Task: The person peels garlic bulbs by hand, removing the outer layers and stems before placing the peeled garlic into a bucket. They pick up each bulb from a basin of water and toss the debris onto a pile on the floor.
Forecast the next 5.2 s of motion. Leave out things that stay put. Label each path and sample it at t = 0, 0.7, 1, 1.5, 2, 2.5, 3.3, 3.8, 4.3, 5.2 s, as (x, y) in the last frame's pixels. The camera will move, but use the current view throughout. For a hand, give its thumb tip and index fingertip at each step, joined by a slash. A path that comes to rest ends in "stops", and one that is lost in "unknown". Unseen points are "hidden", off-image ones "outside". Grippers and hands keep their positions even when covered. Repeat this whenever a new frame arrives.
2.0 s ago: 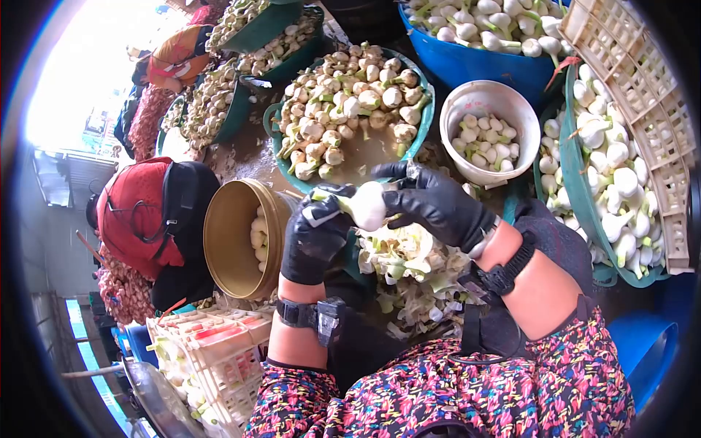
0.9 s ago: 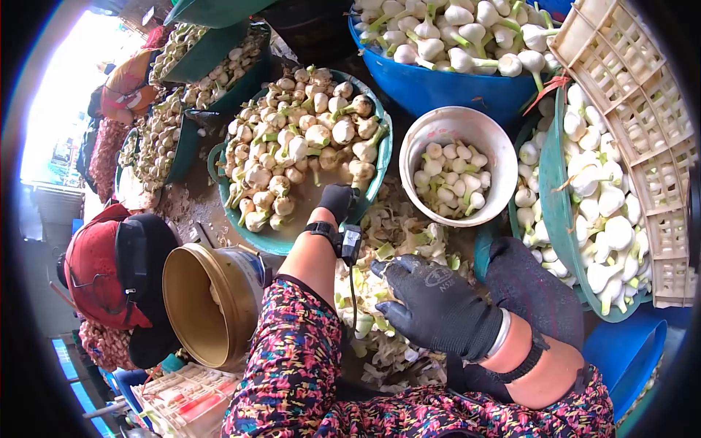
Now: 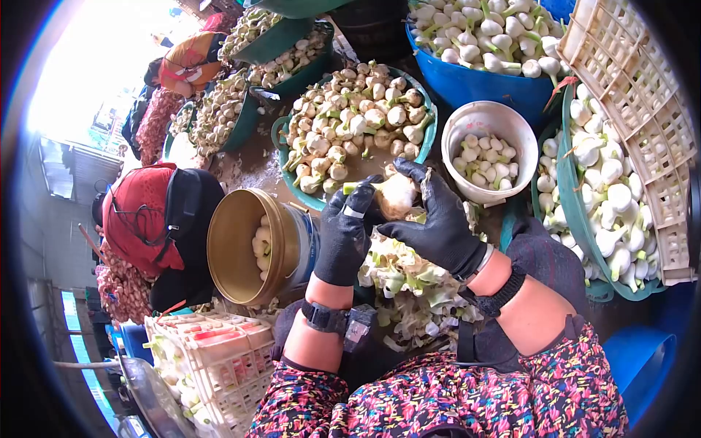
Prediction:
garlic bulb with green stem: (395, 195) (403, 193) (402, 195) (395, 252) (394, 229) (384, 210) (368, 208) (379, 207) (377, 203) (395, 208)
left hand: (378, 198)/(377, 183) (375, 207)/(377, 196) (377, 204)/(380, 193) (379, 221)/(381, 194) (368, 212)/(372, 198) (365, 213)/(365, 195) (348, 206)/(349, 192) (352, 215)/(352, 197) (359, 219)/(353, 196) (365, 216)/(362, 183)
right hand: (385, 223)/(402, 163) (391, 213)/(404, 175) (393, 214)/(401, 176) (397, 230)/(384, 245) (409, 218)/(401, 198) (405, 213)/(407, 194) (431, 229)/(433, 223) (396, 201)/(397, 185) (431, 179)/(429, 177) (395, 241)/(390, 175)

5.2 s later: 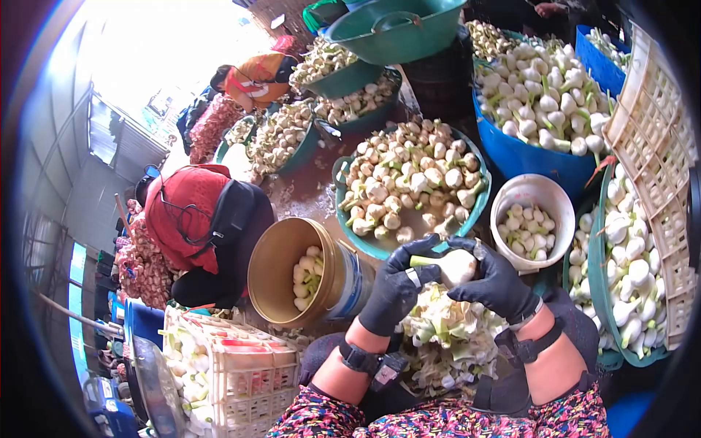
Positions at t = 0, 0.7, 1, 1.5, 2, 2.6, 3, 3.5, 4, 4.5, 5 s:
garlic bulb with green stem: (456, 267) (458, 259) (451, 265) (459, 262) (435, 280) (455, 275) (447, 292) (452, 271) (447, 275) (430, 257) hidden
left hand: (429, 270)/(430, 241) (428, 267)/(434, 256) (429, 264)/(437, 252) (430, 270)/(438, 259) (420, 265)/(426, 253) (437, 280)/(445, 265) (419, 260)/(427, 249) (438, 281)/(438, 261) (419, 273)/(427, 257) (413, 265)/(416, 249) (350, 235)/(355, 219)
right hand: (452, 295)/(454, 238) (447, 287)/(458, 237) (442, 288)/(453, 243) (456, 273)/(458, 238) (458, 281)/(450, 288) (455, 278)/(452, 264) (461, 288)/(441, 283) (471, 250)/(467, 233) (466, 260)/(449, 263) (457, 303)/(460, 293) (486, 268)/(477, 258)

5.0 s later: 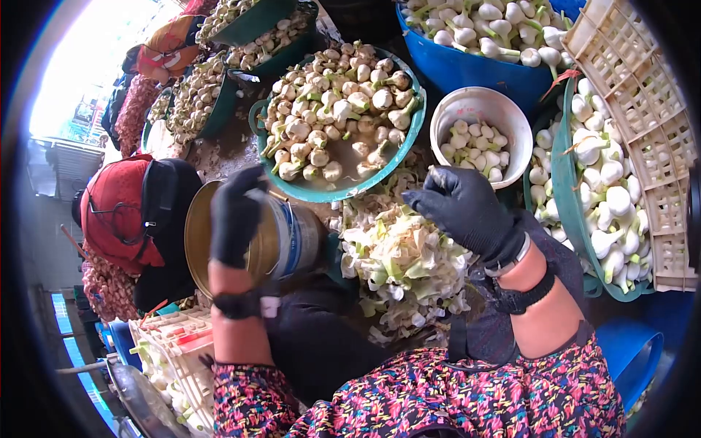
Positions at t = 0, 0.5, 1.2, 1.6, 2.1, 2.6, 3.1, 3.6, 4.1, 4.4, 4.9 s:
garlic bulb with green stem: hidden hidden (385, 192) (397, 185) (397, 184) (397, 211) (400, 212) (352, 198) (302, 184) hidden hidden
left hand: (259, 190)/(261, 169) (384, 154)/(378, 146) (364, 194)/(367, 192) (375, 202)/(372, 190) (369, 199)/(366, 193) (369, 209)/(376, 193) (351, 205)/(357, 185) (331, 202)/(336, 187) (266, 185)/(269, 172) (229, 191)/(226, 180) (353, 176)/(354, 168)
right hand: (428, 202)/(415, 190) (419, 203)/(421, 184) (378, 222)/(384, 166) (387, 213)/(397, 155) (385, 214)/(396, 158) (409, 182)/(381, 192) (409, 194)/(385, 204) (424, 174)/(414, 169) (423, 228)/(419, 225) (410, 251)/(419, 247) (413, 210)/(417, 194)

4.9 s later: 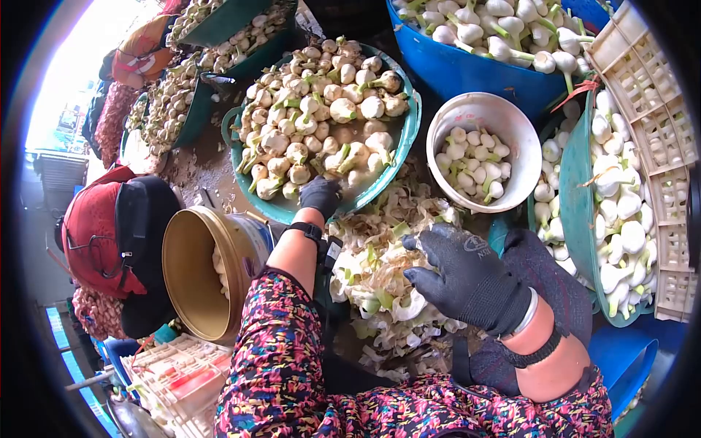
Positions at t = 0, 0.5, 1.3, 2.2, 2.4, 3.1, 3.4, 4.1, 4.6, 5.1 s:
garlic bulb with green stem: hidden (359, 251) (352, 292) (380, 283) (380, 305) (382, 296) (384, 308) (365, 277) (385, 268) (384, 274)
left hand: (339, 196)/(340, 185) (336, 252)/(346, 238) (339, 302)/(332, 281) (345, 302)/(355, 286) (349, 315)/(361, 293) (359, 313)/(362, 281) (349, 318)/(355, 288) (332, 296)/(332, 269) (395, 304)/(389, 295) (355, 304)/(352, 285)
right hand: (415, 272)/(419, 248) (355, 278)/(355, 221) (353, 324)/(344, 280) (369, 299)/(380, 254) (388, 310)/(377, 289) (396, 291)/(385, 258) (409, 284)/(399, 260) (394, 302)/(391, 284) (413, 269)/(422, 268) (406, 273)/(415, 284)

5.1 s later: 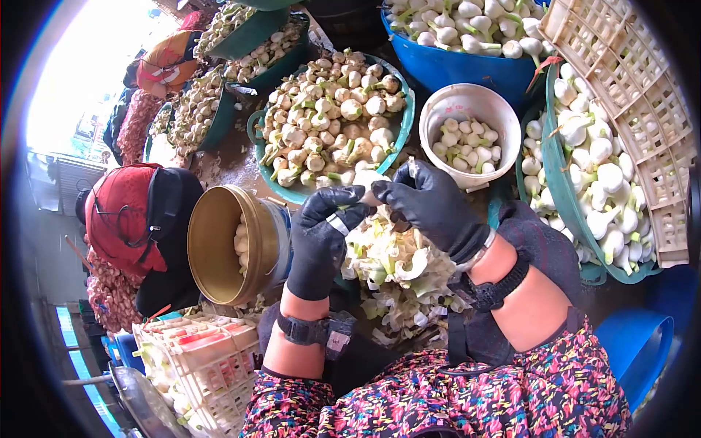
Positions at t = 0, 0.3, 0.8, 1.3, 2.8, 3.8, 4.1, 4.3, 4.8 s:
garlic bulb with green stem: (370, 187) (308, 171) hidden hidden hidden hidden hidden hidden hidden
garlic bulb with green stem: hidden hidden hidden (364, 174) (379, 221) (368, 203) (369, 201) (359, 201) (231, 194)
left hand: (349, 211)/(347, 194) (281, 180)/(287, 162) (344, 176)/(345, 165) (349, 184)/(354, 168) (342, 210)/(344, 175) (351, 217)/(351, 195) (360, 212)/(355, 196) (344, 202)/(344, 189) (222, 203)/(216, 194)
right hand: (387, 188)/(396, 199) (387, 227)/(400, 228) (392, 251)/(385, 246) (391, 213)/(385, 163) (382, 193)/(364, 218) (377, 213)/(376, 188) (387, 210)/(383, 199) (387, 218)/(391, 213) (395, 284)/(394, 267)

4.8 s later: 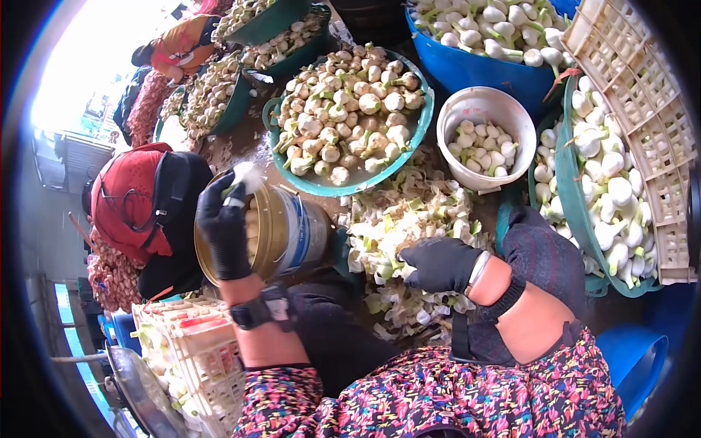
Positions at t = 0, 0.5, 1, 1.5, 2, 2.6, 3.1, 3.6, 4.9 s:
garlic bulb with green stem: hidden hidden (391, 174) (393, 191) (403, 207) (397, 226) (401, 206) (356, 176) hidden
left hand: (238, 186)/(233, 176) (379, 163)/(383, 153) (383, 176)/(390, 161) (367, 197)/(374, 189) (383, 208)/(387, 193) (382, 209)/(386, 189) (373, 205)/(380, 195) (355, 185)/(352, 168) (368, 192)/(363, 164)
right hand: (407, 279)/(406, 262) (407, 239)/(413, 225) (394, 206)/(407, 151) (391, 208)/(390, 170) (406, 176)/(400, 160) (398, 202)/(383, 227) (408, 180)/(399, 181) (416, 268)/(408, 257) (385, 222)/(397, 158)

